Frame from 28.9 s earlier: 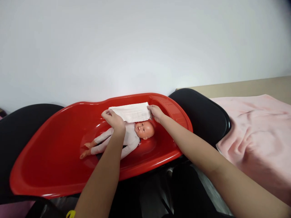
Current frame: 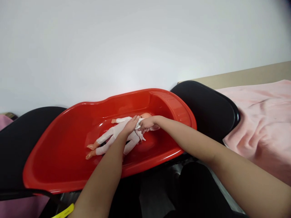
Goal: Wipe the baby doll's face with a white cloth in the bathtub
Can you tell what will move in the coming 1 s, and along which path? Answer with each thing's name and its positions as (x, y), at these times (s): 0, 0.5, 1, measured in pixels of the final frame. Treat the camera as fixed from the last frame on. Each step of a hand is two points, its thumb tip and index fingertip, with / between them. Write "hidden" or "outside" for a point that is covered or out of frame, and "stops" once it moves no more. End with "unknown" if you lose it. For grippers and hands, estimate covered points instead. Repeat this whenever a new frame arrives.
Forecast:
right hand: (144, 133)/(140, 130) (142, 132)/(140, 133) (143, 119)/(137, 119)

